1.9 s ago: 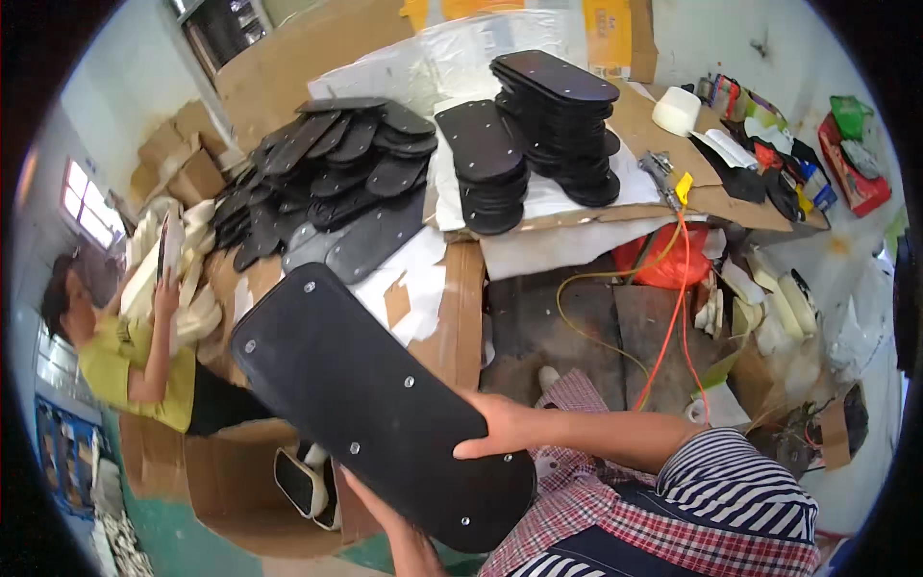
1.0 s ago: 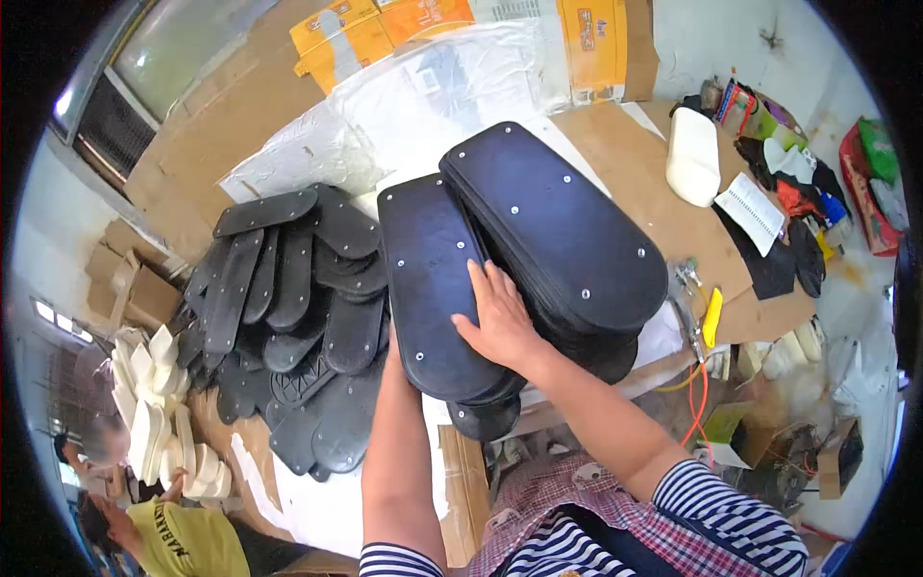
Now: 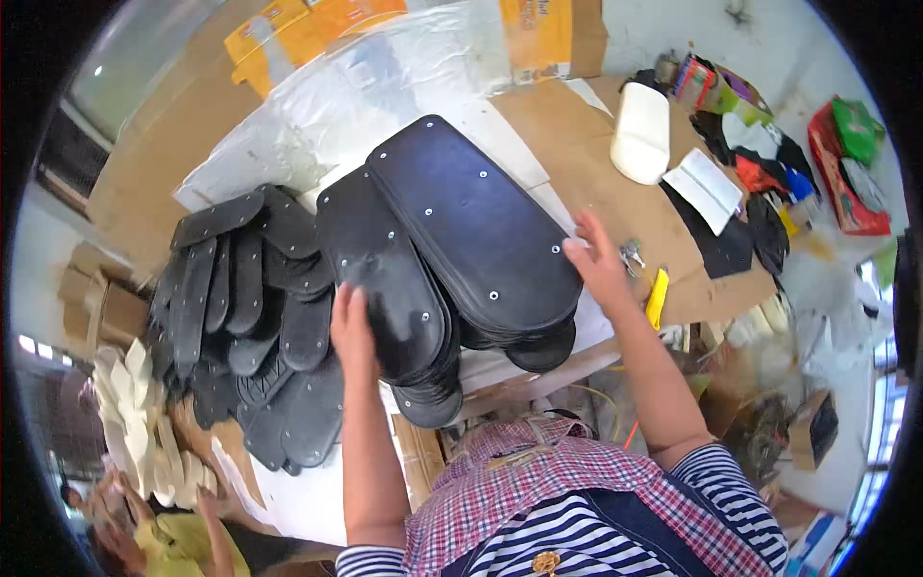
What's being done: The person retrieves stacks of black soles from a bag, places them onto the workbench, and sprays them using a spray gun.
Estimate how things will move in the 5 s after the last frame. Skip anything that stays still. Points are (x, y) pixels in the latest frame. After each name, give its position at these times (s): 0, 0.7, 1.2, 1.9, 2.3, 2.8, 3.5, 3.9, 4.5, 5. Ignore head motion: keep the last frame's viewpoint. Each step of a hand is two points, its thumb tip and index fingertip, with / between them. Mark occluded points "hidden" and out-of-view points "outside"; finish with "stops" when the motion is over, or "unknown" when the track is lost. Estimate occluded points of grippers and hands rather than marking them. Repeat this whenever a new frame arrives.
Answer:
yellow utility knife: (656, 299) (656, 299) (667, 290) (679, 281) (684, 253) stops
metal spray gun: (632, 257) (632, 257) (632, 257) (632, 257) (632, 257) (632, 257) (658, 257) (690, 289) (748, 318) (763, 456)
left hand: (359, 293)/(349, 283) (408, 303)/(416, 306) (398, 485)/(415, 480) (385, 522)/(399, 522) (359, 478)/(374, 484) (375, 506)/(385, 508) (371, 466)/(379, 466) (359, 438)/(367, 441) (346, 423)/(353, 426) (366, 393)/(367, 390)
right hand: (567, 247)/(581, 214) (604, 269)/(604, 248) (634, 253)/(635, 231) (670, 280)/(679, 280) (677, 243)/(677, 244) (649, 248)/(655, 229) (653, 278)/(660, 244) (679, 347)/(680, 253) (716, 377)/(725, 316) (750, 496)/(766, 422)

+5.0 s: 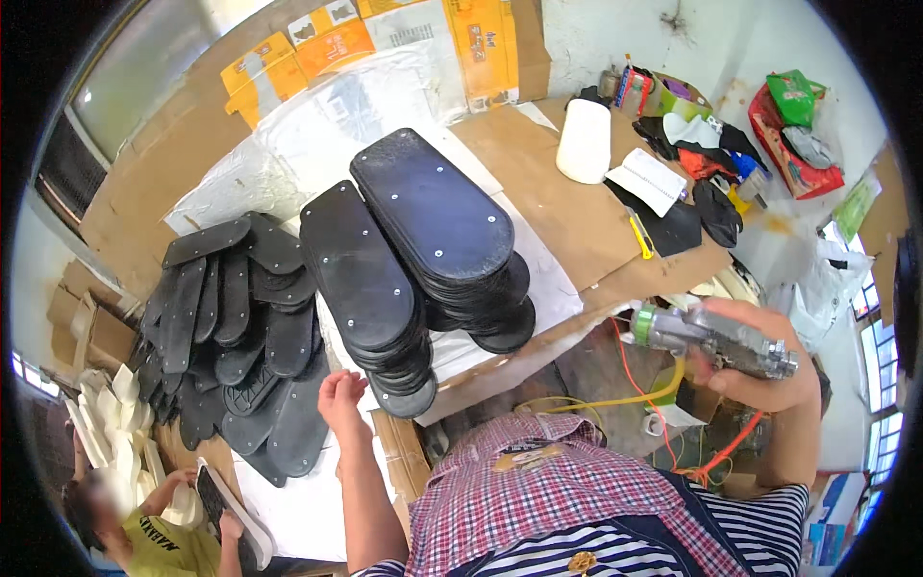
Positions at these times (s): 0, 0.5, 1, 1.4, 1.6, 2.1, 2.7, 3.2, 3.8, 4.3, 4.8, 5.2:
metal spray gun: (714, 339) (761, 282) (755, 256) (747, 299) (753, 262) (651, 301) (629, 215) (679, 309) (730, 301) (729, 263) (645, 276) (631, 210)
black studded sole: (433, 203) (433, 203) (433, 203) (427, 213) (421, 216) (234, 205) (289, 253) stops
black studded sole: hidden hidden hidden hidden hidden (430, 208) (430, 208) (430, 208) (430, 208) (424, 212) (233, 216) (251, 248)
left hand: (348, 374)/(349, 372) (471, 302)/(473, 290) (470, 294)/(464, 286) (451, 303)/(448, 290) (435, 303)/(435, 297) (198, 280)/(203, 264) (348, 326)/(354, 321) (369, 330)/(373, 326) (452, 305)/(454, 298) (428, 288)/(433, 288) (195, 296)/(210, 278) (345, 316)/(354, 310)
right hand: (715, 381)/(701, 302) (755, 332)/(750, 260) (748, 302)/(742, 237) (751, 355)/(734, 275) (753, 313)/(743, 242) (651, 345)/(640, 280) (627, 256)/(626, 232) (683, 363)/(677, 280) (730, 350)/(724, 275) (725, 306)/(719, 249) (641, 318)/(631, 257) (630, 249)/(628, 233)

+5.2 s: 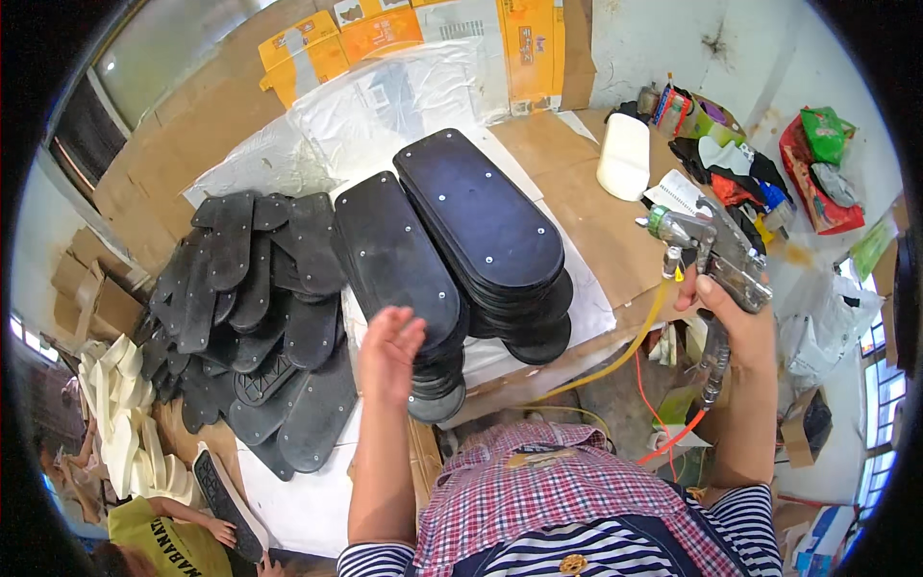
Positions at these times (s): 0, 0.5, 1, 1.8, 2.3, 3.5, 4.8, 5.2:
metal spray gun: (710, 248) (742, 311) (776, 364) (772, 312) (745, 289) (741, 361) (730, 310) (682, 322)
black studded sole: (479, 209) (479, 209) (479, 209) (471, 208) (413, 219) (201, 262) stops
black studded sole: hidden hidden hidden hidden (529, 217) (529, 217) (484, 209) (376, 208)
left hand: (382, 316)/(391, 311) (470, 337)/(476, 333) (497, 329)/(503, 324) (498, 293)/(500, 291) (383, 291)/(384, 277) (414, 318)/(414, 310) (465, 270)/(455, 263) (340, 260)/(337, 253)
right hand: (699, 283)/(694, 265) (736, 354)/(731, 299) (769, 403)/(771, 331) (769, 348)/(760, 291) (740, 328)/(734, 267) (732, 403)/(732, 337) (719, 338)/(717, 290) (674, 353)/(674, 309)

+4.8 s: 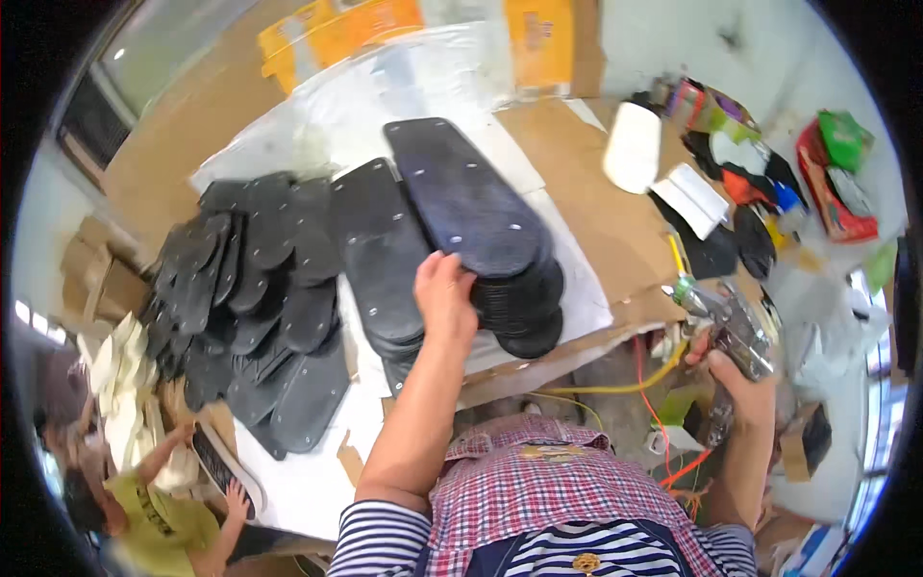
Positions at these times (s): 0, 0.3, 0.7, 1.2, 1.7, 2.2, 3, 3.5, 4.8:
metal spray gun: (728, 320) (674, 328) (633, 317) (691, 315) (753, 395) (767, 367) (697, 337) (682, 280) (752, 346)
black studded sole: (461, 198) (348, 197) (172, 244) (172, 244) (172, 244) (172, 244) (172, 244) (172, 244) hidden
black studded sole: hidden (472, 203) (472, 203) (472, 203) (472, 203) (472, 203) (296, 168) (274, 212) (274, 212)
left hand: (453, 258)/(444, 250) (325, 245)/(323, 238) (216, 294)/(232, 282) (361, 312)/(370, 305) (386, 302)/(390, 295) (477, 293)/(468, 284) (243, 240)/(258, 221) (380, 300)/(387, 295) (493, 301)/(502, 294)
right hand: (712, 351)/(716, 297) (662, 362)/(668, 313) (612, 357)/(621, 303) (667, 353)/(676, 306) (732, 436)/(748, 368) (751, 412)/(761, 343) (681, 377)/(685, 313) (661, 322)/(664, 285) (735, 385)/(744, 319)

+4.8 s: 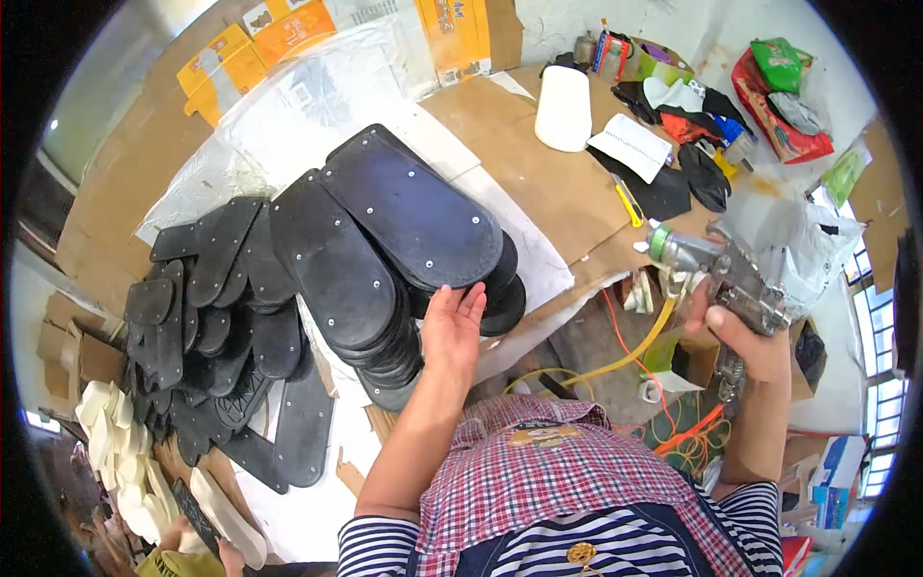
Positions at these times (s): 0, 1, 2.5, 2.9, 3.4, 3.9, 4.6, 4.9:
metal spray gun: (718, 274) (632, 218) (508, 212) (507, 214) (574, 226) (498, 284) (547, 430) (565, 421)
black studded sole: (412, 206) (152, 297) stops
black studded sole: hidden (399, 204) (412, 199) (403, 194) (258, 199) (164, 261) stops
left hand: (446, 287)/(455, 279) (308, 314)/(317, 305) (413, 277)/(394, 265) (391, 246)/(401, 243) (240, 250)/(247, 238) (260, 382)/(271, 368) (287, 387)/(295, 379) (327, 355)/(333, 345)
right hand: (709, 317)/(704, 249) (619, 262)/(615, 232) (501, 228)/(501, 197) (502, 231)/(499, 203) (568, 245)/(567, 237) (496, 329)/(486, 260) (535, 469)/(525, 398) (549, 473)/(563, 391)

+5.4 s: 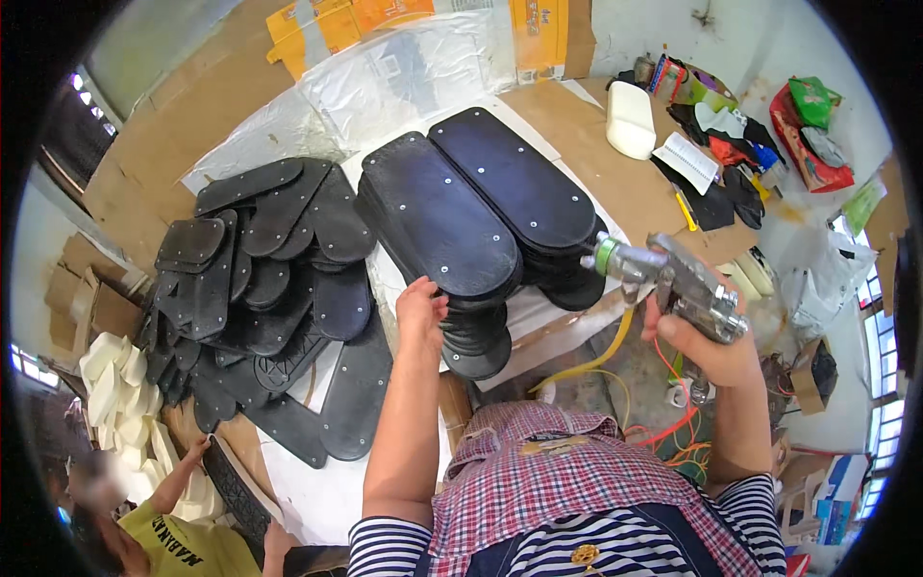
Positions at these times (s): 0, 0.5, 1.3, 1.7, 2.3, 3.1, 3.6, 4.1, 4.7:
metal spray gun: (671, 281) (665, 286) (642, 241) (684, 297) (740, 320) (684, 344) (615, 293) (655, 275) (664, 227)
black studded sole: (440, 213) (430, 210) (437, 218) (437, 218) (443, 218) (442, 218) (458, 212) (471, 211) (467, 211)
left hand: (432, 286)/(427, 277) (425, 252)/(418, 242) (316, 310)/(329, 301) (400, 296)/(403, 287) (423, 278)/(421, 270) (391, 259)/(394, 249) (428, 253)/(432, 249) (455, 277)/(459, 278) (503, 286)/(515, 287)
right hand: (663, 328)/(658, 265) (653, 320)/(656, 270) (624, 278)/(623, 255) (667, 335)/(671, 282) (720, 362)/(725, 305) (682, 381)/(673, 320) (609, 319)/(610, 277) (639, 296)/(645, 265) (654, 256)/(652, 216)

